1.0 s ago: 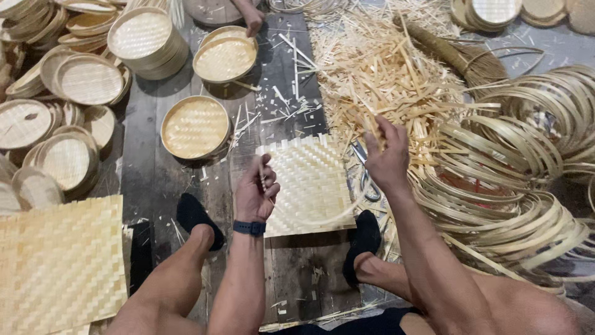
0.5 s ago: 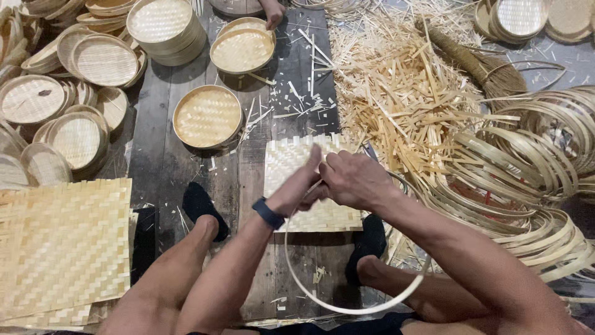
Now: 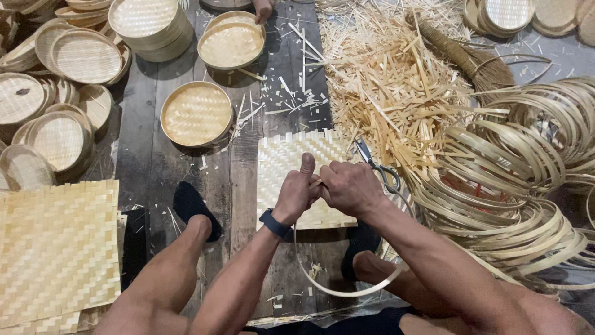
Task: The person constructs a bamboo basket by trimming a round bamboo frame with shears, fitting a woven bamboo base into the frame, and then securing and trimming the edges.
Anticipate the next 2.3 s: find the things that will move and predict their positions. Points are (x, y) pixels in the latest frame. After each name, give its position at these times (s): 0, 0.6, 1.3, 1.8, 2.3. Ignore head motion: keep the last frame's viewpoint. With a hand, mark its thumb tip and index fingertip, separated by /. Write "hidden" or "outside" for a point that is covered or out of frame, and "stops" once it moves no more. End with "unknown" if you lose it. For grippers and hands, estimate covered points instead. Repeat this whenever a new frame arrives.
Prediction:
thin curved bamboo strip hoop: (349, 294) (320, 219) (312, 237) (310, 218) (314, 226)
left hand: (305, 156)/(306, 197) (244, 142)/(262, 147) (252, 141)/(255, 158) (242, 149)/(258, 158) (245, 155)/(252, 168)
right hand: (311, 189)/(332, 182) (394, 123)/(369, 133) (368, 141)/(365, 163) (376, 138)/(361, 150) (369, 139)/(360, 154)

